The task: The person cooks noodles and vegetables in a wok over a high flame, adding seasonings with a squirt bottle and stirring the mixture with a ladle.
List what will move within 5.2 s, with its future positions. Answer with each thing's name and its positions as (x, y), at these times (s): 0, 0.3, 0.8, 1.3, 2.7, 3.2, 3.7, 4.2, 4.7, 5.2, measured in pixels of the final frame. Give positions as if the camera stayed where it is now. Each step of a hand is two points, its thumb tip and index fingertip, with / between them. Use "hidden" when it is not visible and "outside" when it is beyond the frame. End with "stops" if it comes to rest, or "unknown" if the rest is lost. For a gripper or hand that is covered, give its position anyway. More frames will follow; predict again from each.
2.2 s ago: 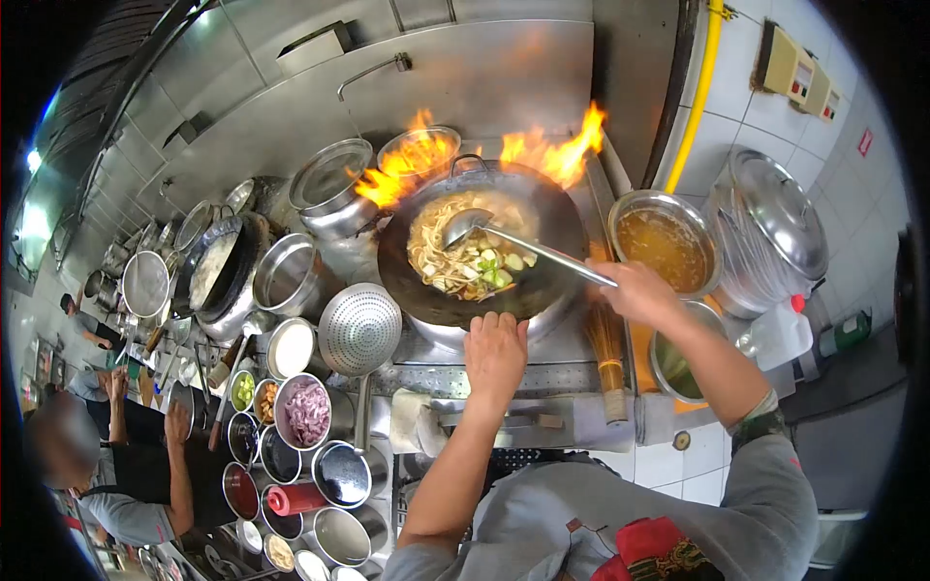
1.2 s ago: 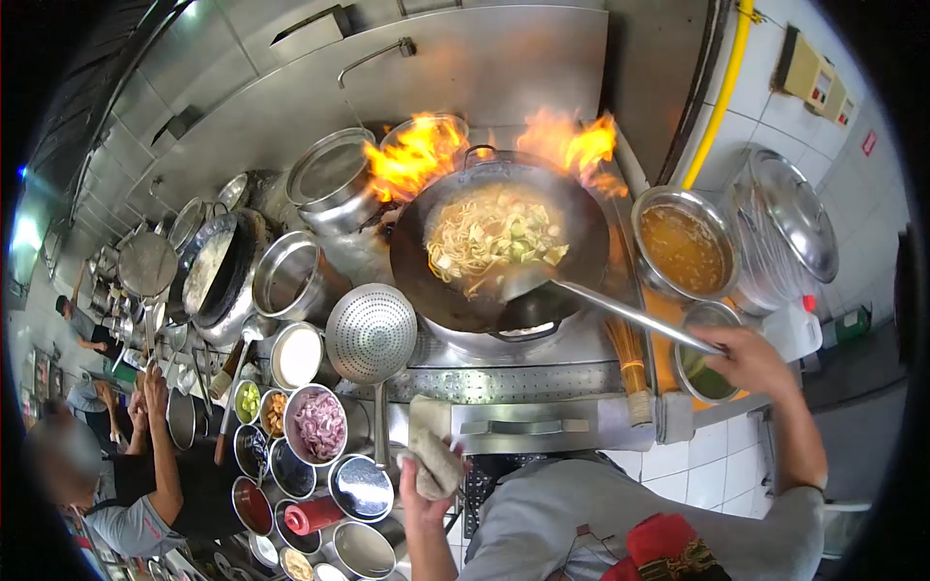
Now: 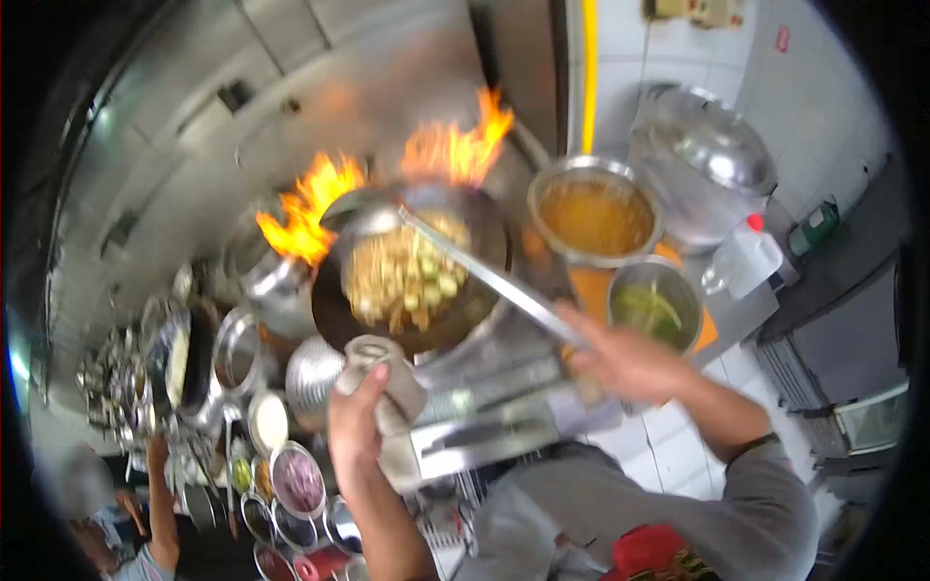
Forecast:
steel ladle with wooden handle: (472, 266) (471, 284) (499, 264) (507, 264) (520, 293) stops
folded beige cloth: (384, 381) (395, 459) (399, 454) stops
small fine-mesh skimmer: hidden hidden hidden hidden (230, 258) (297, 134) (409, 14) (619, 170) (599, 213) (605, 188)
left hand: (383, 371)/(379, 360) (398, 450)/(384, 449) (423, 443)/(397, 447) (335, 425)/(310, 419) (271, 407)/(242, 369) unknown
right hand: (572, 370)/(560, 319) (543, 347)/(525, 309) (582, 305)/(542, 275) (598, 306)/(567, 274) (267, 281)/(265, 285) unknown

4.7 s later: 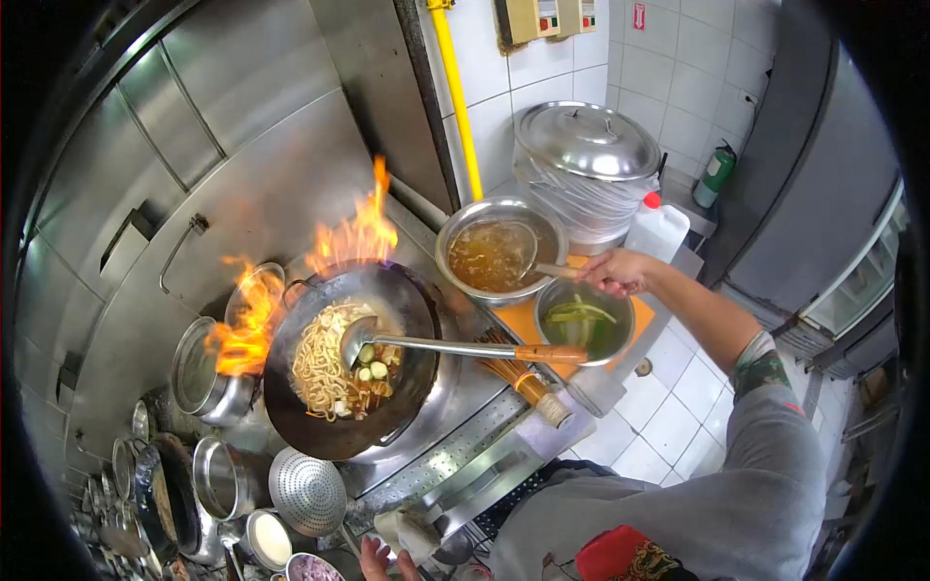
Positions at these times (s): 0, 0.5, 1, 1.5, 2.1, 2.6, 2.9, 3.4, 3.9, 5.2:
small fine-mesh skimmer: (503, 251) (502, 226) (532, 240) (494, 254) (516, 235) (525, 209) (516, 241) (508, 224) (530, 240) hidden
left hand: (400, 554)/(365, 539) (424, 540)/(391, 521) (423, 551)/(390, 534) (415, 552)/(387, 538) (419, 547)/(393, 532) (422, 549)/(399, 534) (431, 547)/(408, 533) stops
right hand: (590, 283)/(579, 282) (605, 295)/(589, 287) (631, 253)/(619, 255) (586, 285)/(577, 290) (590, 293)/(582, 294) (628, 251)/(619, 250) (615, 263)/(605, 265) (617, 278)/(606, 277) (602, 264)/(607, 272) unknown

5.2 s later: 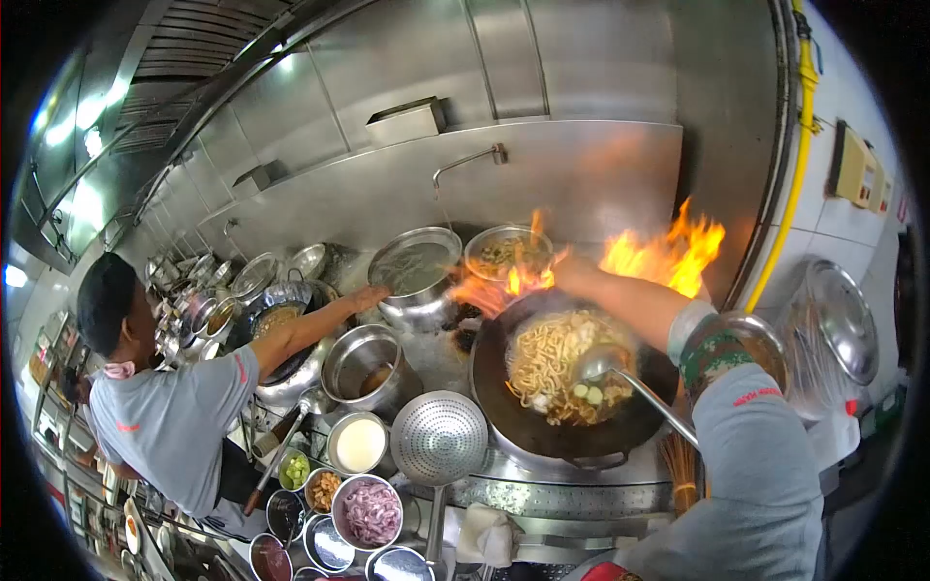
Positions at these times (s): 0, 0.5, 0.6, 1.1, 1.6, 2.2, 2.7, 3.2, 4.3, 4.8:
steel ladle with wooden handle: (657, 405) (657, 405) (657, 405) (657, 405) (643, 424) (543, 288) (443, 268) (560, 240) (666, 288) (661, 365)

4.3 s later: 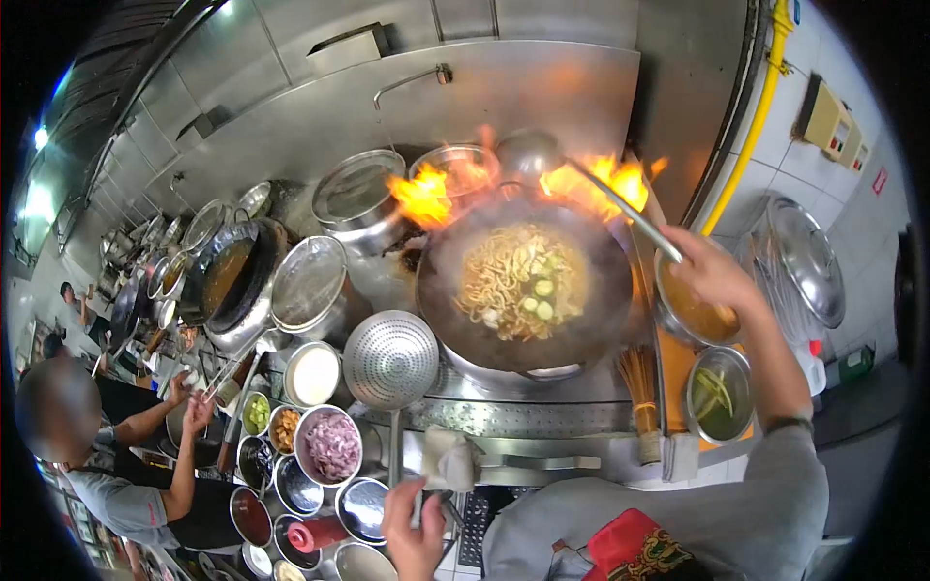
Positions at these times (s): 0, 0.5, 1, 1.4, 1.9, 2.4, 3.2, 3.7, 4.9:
steel ladle with wooden handle: (618, 203) (637, 283) (607, 269) (523, 178) (372, 191) (396, 189) (477, 136) (620, 168) (729, 259)
left hand: (440, 499)/(429, 484) (568, 380)/(555, 382) (567, 377)/(556, 380) (473, 460)/(450, 440) (390, 503)/(375, 488) (395, 501)/(378, 487) (447, 484)/(425, 471) (430, 470)/(406, 460) (440, 460)/(421, 460)
right hand: (673, 270)/(660, 232) (699, 351)/(683, 316) (669, 332)/(656, 294) (587, 268)/(578, 232) (383, 203)/(383, 203) (402, 201)/(407, 198) (468, 128)/(465, 134) (641, 173)/(646, 178) (770, 344)/(769, 307)

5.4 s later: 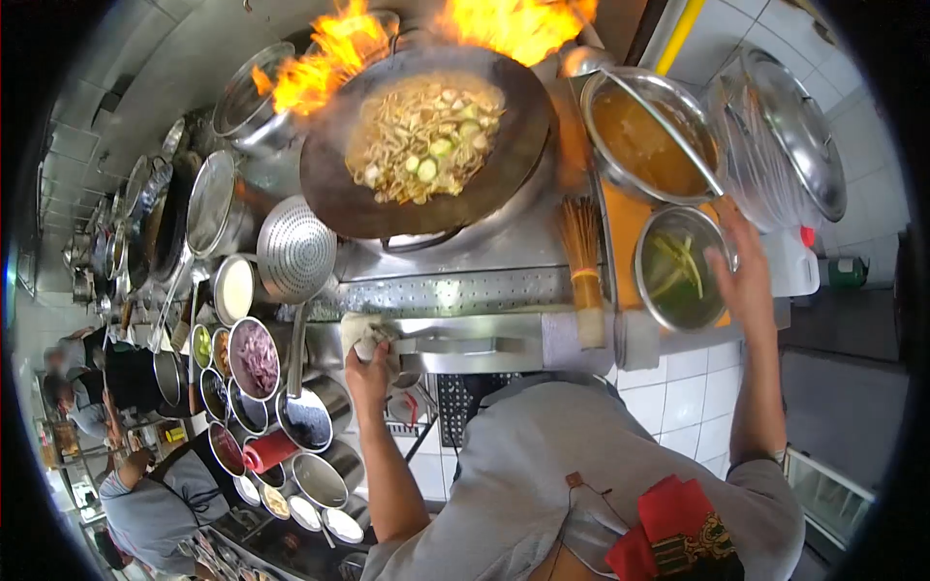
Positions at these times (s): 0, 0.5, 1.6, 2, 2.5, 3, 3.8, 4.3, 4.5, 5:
large black wok: (427, 142) (427, 142) (427, 142) (424, 134) (422, 140) (417, 139) (369, 162) stops
steel ladle with wooden handle: (657, 119) (645, 151) (653, 94) (514, 169) (496, 179) (498, 159) (247, 100) (238, 99) (227, 115) (234, 38)
left hand: (384, 345)/(368, 342) (539, 380)/(524, 361) (391, 309)/(343, 288) (473, 239)/(451, 251) (476, 234)/(455, 247) (480, 233)/(458, 248) (400, 418)/(358, 397) (320, 495)/(305, 481) (306, 496)/(293, 484) (300, 499)/(287, 488)
right hand: (713, 256)/(719, 215) (570, 383)/(567, 351) (695, 213)/(694, 186) (622, 263)/(603, 205) (586, 244)/(568, 196) (603, 249)/(585, 197) (331, 129)/(326, 95) (262, 124)/(266, 123) (251, 129)/(253, 133) (244, 23)/(251, 21)

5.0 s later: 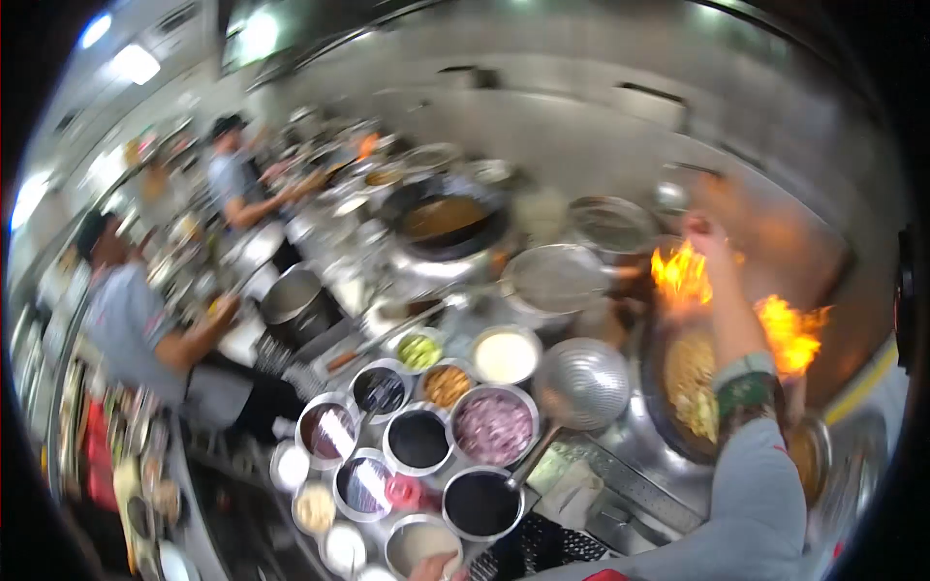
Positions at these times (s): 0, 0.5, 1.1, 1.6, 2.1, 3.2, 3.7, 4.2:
steel ladle with wooden handle: (683, 208) (664, 193) (684, 193) (708, 267) (691, 376) (562, 403) (562, 391) (552, 433)
left hand: (463, 571)/(454, 553) outside outside outside/(456, 566) (508, 572)/(504, 552) outside outside outside
right hand: (700, 210)/(704, 214) (666, 182)/(669, 183) (700, 177)/(704, 185) (726, 271)/(728, 273) (727, 391)/(725, 401) (611, 455)/(603, 426) (605, 446)/(601, 421) (580, 487)/(577, 462)

